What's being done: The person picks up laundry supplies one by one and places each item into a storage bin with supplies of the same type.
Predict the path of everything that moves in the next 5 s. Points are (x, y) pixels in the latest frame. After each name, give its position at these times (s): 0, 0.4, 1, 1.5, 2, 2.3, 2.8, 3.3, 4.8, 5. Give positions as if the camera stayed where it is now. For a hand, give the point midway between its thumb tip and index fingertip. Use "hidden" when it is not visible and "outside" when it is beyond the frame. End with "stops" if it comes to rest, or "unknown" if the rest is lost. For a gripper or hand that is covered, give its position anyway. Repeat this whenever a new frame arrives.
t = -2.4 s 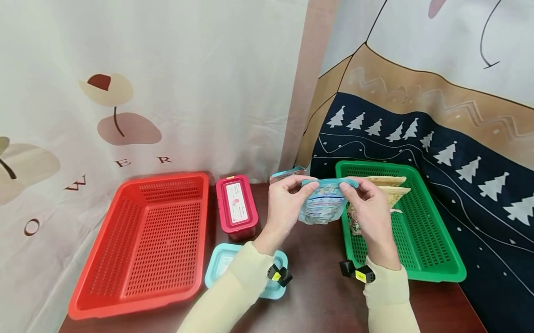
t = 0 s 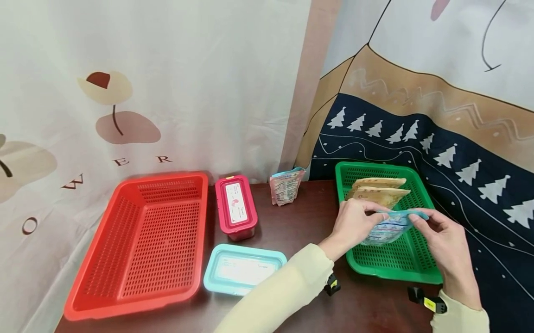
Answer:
blue detergent pouch: (390, 228) (386, 229) (383, 229) (379, 231) stops
left hand: (382, 214) (378, 217) (374, 218) (370, 219) (364, 220) (354, 215) (325, 199) (285, 183) (268, 172) (272, 174)
right hand: (404, 215) (398, 218) (393, 218) (389, 220) (390, 222) (396, 218) (404, 208) (384, 197) (292, 167) (290, 169)

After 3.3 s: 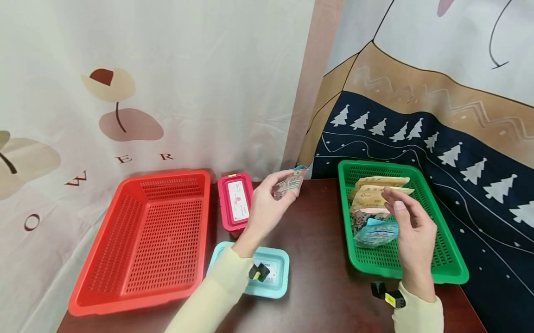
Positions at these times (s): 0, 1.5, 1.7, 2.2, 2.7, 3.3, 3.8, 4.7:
pink detergent pouch: (289, 185) (289, 185) (289, 185) (289, 188) (292, 189) (292, 199) (293, 205) (301, 202)
left hand: (288, 181) (271, 170) (275, 172) (277, 176) (277, 177) (279, 181) (279, 184) (288, 181)
right hand: (388, 196) (295, 166) (293, 167) (290, 171) (293, 177) (296, 182) (298, 185) (310, 179)

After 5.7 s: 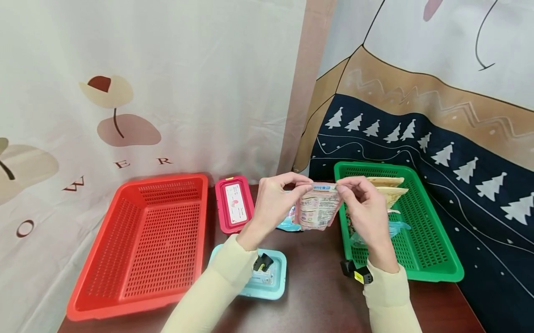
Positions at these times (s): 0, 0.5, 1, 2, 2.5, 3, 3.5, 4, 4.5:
pink detergent pouch: (318, 207) (334, 217) (354, 225) (386, 235) (383, 242) (377, 245) stops
left hand: (304, 184) (321, 194) (348, 202) (382, 217) (379, 225) (371, 231) (369, 233) (355, 213) (302, 190)
right hand: (332, 185) (350, 193) (376, 203) (410, 219) (404, 228) (397, 233) (392, 234) (393, 229) (371, 216)

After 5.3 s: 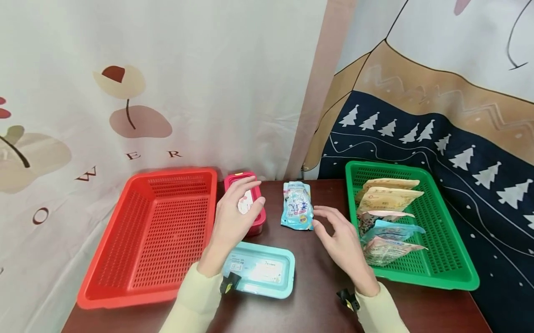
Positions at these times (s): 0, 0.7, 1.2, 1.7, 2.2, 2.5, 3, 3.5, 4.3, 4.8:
blue detergent pouch: (297, 205) (297, 201) (297, 200) (298, 198) (295, 205) (297, 207) (295, 202) (292, 204) (301, 205) (311, 207)
left hand: (255, 191) (251, 204) (252, 209) (261, 211) (280, 199) (285, 201) (281, 204) (278, 204) (282, 195) (285, 190)
right hand: (305, 218) (279, 225) (283, 224) (294, 215) (298, 201) (294, 201) (290, 193) (288, 199) (295, 196) (308, 199)

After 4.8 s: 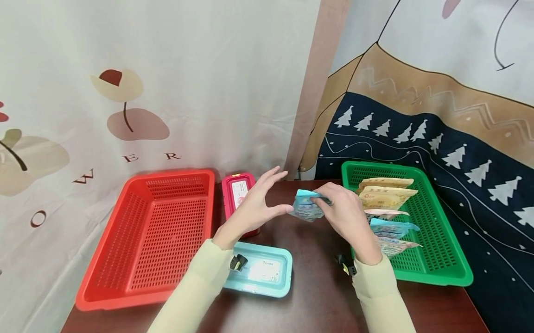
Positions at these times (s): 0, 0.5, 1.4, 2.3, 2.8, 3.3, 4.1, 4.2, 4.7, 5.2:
blue detergent pouch: (307, 205) (327, 207) (426, 190) (443, 201) (429, 215) (419, 222) (415, 221) (420, 220) stops
left hand: (282, 190) (291, 193) (350, 256) (365, 287) (362, 288) (360, 287) (363, 287) (363, 286) (353, 264) (311, 232)
right hand: (305, 199) (332, 201) (450, 178) (458, 192) (439, 208) (426, 218) (420, 206) (424, 202) (439, 195) (416, 198)

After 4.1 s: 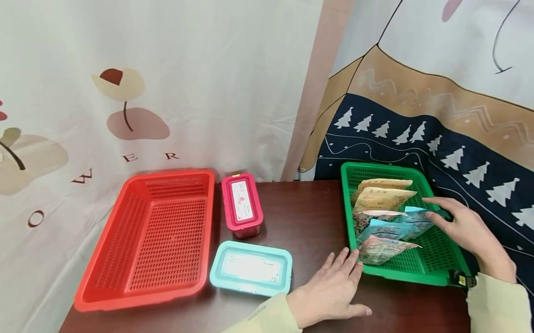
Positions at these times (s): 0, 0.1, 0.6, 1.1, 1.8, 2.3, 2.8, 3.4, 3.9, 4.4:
light blue lidded box: (250, 269) (250, 269) (250, 269) (250, 269) (250, 269) (250, 269) (256, 270) (285, 247) (284, 247) (293, 245)
left hand: (362, 288) (362, 287) (352, 265) (310, 233) (252, 213) (245, 210) (243, 210) (250, 228) (243, 240) (254, 240)
right hand: (419, 207) (423, 204) (437, 196) (415, 199) (317, 217) (271, 245) (271, 250) (293, 227) (301, 227) (312, 226)

